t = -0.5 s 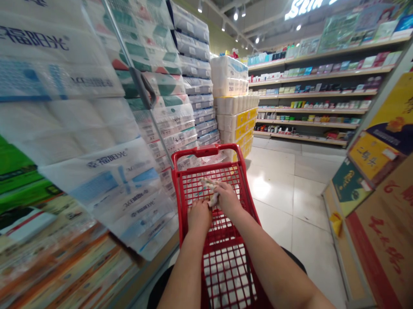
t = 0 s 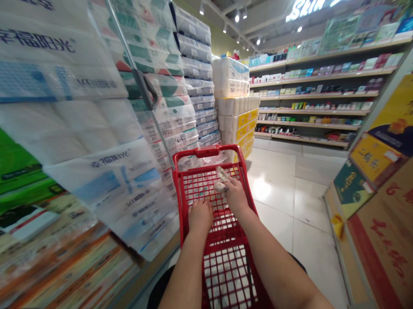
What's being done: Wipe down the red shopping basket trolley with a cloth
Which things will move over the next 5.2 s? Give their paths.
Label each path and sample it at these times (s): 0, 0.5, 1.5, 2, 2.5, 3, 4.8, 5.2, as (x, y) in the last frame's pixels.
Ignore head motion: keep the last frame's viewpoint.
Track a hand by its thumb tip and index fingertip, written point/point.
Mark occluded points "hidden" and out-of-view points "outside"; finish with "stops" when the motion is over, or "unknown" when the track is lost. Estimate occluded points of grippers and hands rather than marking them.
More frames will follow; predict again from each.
red shopping trolley: (219, 230) (219, 231) (221, 230) (221, 229) (225, 230) (226, 242) (237, 223) (239, 233)
off-white cleaning cloth: (221, 179) (224, 189) (224, 186) (218, 200) (245, 191) (255, 223) (247, 234) (247, 231)
left hand: (210, 204)/(209, 201) (211, 204)/(209, 201) (211, 203)/(211, 202) (213, 204)/(213, 202) (215, 206)/(213, 200) (219, 244)/(218, 227) (233, 272)/(225, 265) (207, 265)/(207, 254)
right hand: (225, 192)/(219, 189) (223, 196)/(221, 195) (226, 197)/(221, 188) (223, 200)/(219, 199) (248, 195)/(246, 194) (259, 225)/(256, 227) (255, 241)/(247, 237) (258, 237)/(252, 232)

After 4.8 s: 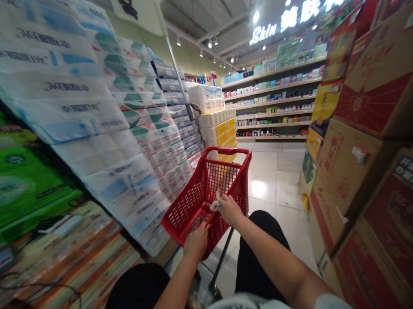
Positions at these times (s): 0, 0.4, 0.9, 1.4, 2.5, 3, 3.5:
red shopping trolley: (210, 199) (211, 205) (214, 208) (215, 211) (206, 204) (207, 202) (208, 198)
off-white cleaning cloth: (216, 203) (215, 202) (209, 214) (209, 230) (205, 220) (211, 213) (223, 203)
left hand: (208, 227)/(205, 227) (192, 227)/(193, 224) (196, 218)/(197, 224) (189, 222)/(191, 227) (190, 219)/(192, 220) (195, 214)/(196, 217) (197, 210)/(199, 213)
right hand: (220, 206)/(216, 206) (222, 204)/(219, 202) (217, 214)/(208, 214) (217, 229)/(208, 229) (211, 225)/(207, 224) (215, 213)/(215, 214) (227, 200)/(223, 202)

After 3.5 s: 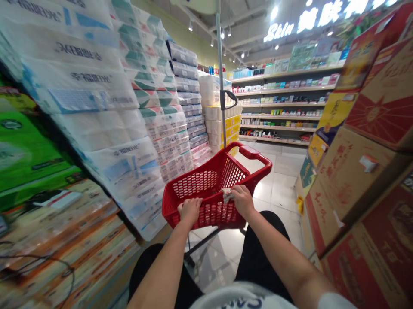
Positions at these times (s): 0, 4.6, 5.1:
right hand: (232, 193)/(228, 194) (241, 193)/(234, 191) (242, 193)/(235, 192)

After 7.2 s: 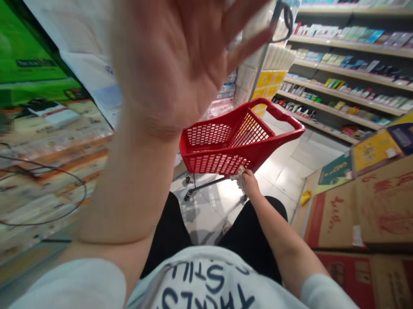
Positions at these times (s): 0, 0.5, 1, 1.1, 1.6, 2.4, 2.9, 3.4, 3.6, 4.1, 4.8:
red shopping trolley: (232, 142) (232, 142) (229, 142) (227, 143) (231, 141) (239, 143) (241, 145) (242, 145) (243, 148) (245, 148) (247, 150)
off-white cleaning cloth: (238, 179) (240, 183) (242, 166) (248, 158) (243, 155) (236, 159) (229, 162) (217, 160) (212, 160) (209, 160) (214, 163)

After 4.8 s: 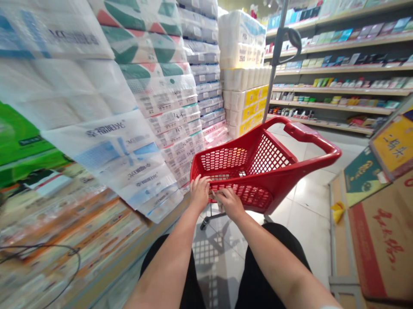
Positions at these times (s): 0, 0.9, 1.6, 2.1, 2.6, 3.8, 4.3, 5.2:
red shopping trolley: (252, 172) (253, 169) (250, 166) (253, 168) (250, 166) (248, 164) (244, 166) (245, 167)
off-white cleaning cloth: (217, 198) (225, 187) (239, 192) (245, 192) (251, 192) (260, 193) (261, 189) (250, 183)
left hand: (208, 184)/(212, 181) (213, 180)/(215, 177) (212, 179)/(215, 175) (211, 177)/(215, 173) (212, 177)/(214, 173) (221, 180)/(222, 172) (214, 180)/(216, 173) (212, 182)/(215, 174)
right hand: (219, 199)/(214, 195) (223, 192)/(219, 190) (238, 196)/(232, 195) unknown

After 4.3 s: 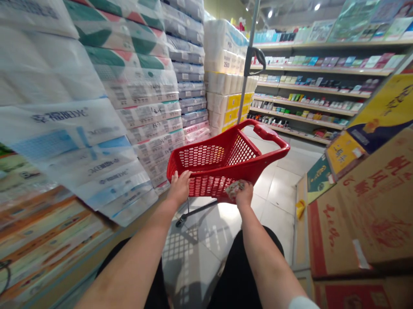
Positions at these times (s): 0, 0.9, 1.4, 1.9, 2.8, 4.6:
off-white cleaning cloth: (234, 189) (224, 183) (210, 189) (202, 190) (192, 194) (225, 192)
left hand: (188, 180)/(191, 173) (186, 181)/(190, 173) (184, 185)/(190, 174) (181, 188)/(188, 173) stops
right hand: (240, 189)/(239, 181) (227, 187)/(226, 176) (214, 187)/(208, 183) (203, 189)/(197, 186) (191, 196)/(188, 194) (229, 194)/(226, 187)

